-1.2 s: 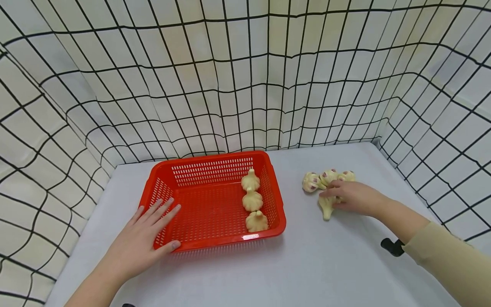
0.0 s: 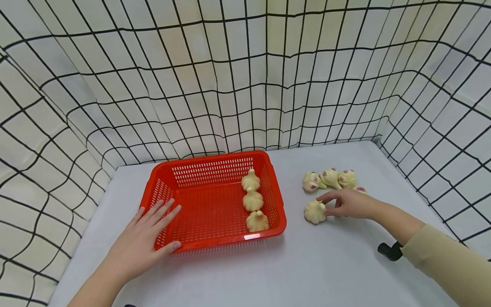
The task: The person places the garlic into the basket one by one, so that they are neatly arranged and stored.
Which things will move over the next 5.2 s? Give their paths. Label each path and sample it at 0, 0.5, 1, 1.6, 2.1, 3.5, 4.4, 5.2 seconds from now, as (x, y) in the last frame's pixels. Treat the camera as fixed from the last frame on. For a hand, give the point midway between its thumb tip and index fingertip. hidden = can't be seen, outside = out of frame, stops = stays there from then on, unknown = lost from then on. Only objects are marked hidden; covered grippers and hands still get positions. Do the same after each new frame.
garlic bulb: (315, 211) (316, 212) (318, 211) (317, 211) (316, 209) (264, 167) (230, 172) (231, 183)
right hand: (310, 207) (312, 208) (312, 208) (312, 205) (310, 201) (257, 157) (221, 162) (220, 174)

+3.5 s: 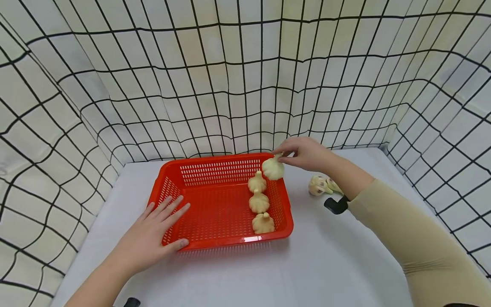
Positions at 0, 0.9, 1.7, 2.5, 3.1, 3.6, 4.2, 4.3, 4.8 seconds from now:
garlic bulb: (273, 169) (238, 173) (239, 183) stops
right hand: (266, 159) (229, 162) (228, 175) (230, 179) (234, 171) (248, 165) (286, 175) (293, 177) (317, 180)

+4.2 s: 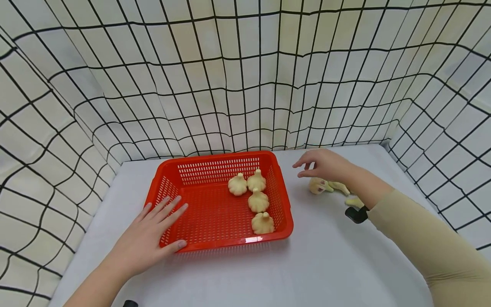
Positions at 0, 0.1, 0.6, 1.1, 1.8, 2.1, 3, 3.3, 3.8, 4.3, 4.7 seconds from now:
garlic bulb: (317, 185) (317, 185) (317, 185) (317, 184) (317, 184) (315, 186) (315, 195) (316, 196) stops
right hand: (286, 173) (293, 176) (317, 179) (311, 181) (306, 183) (305, 186) (300, 194) (301, 195) (304, 198) stops

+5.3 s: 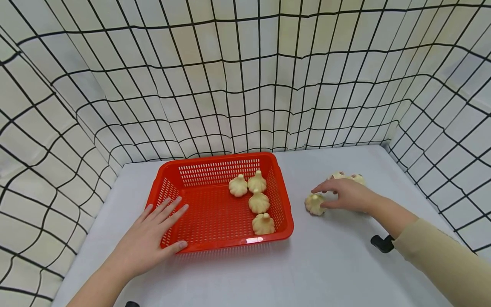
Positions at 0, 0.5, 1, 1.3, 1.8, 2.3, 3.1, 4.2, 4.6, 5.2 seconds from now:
garlic bulb: (315, 204) (315, 205) (315, 204) (314, 197) (308, 181) (283, 169) (241, 181) (238, 199) stops
right hand: (306, 200) (303, 200) (303, 199) (304, 191) (297, 174) (274, 162) (231, 173) (226, 191) stops

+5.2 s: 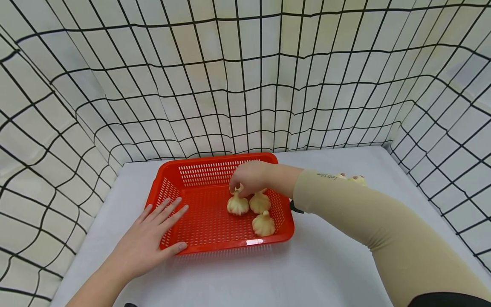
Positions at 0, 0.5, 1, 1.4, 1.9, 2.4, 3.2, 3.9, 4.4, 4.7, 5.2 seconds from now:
garlic bulb: (365, 204) (365, 204) (365, 204) (365, 204) (365, 204) (365, 204) (364, 205) (361, 207) (359, 211) (357, 211) (348, 214)
right hand: (227, 195) (227, 193) (239, 179) (265, 174) (306, 181) (339, 187) (346, 206) (346, 210) (341, 213) (339, 214) (335, 215)

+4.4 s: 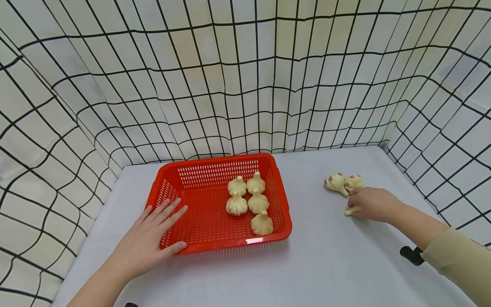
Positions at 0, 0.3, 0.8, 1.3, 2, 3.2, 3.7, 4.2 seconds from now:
garlic bulb: (355, 209) (353, 210) (345, 213) (343, 199) (336, 190) (275, 178) (247, 196) (235, 215)
right hand: (339, 213) (337, 213) (333, 215) (329, 201) (317, 183) (261, 169) (233, 188) (224, 207)

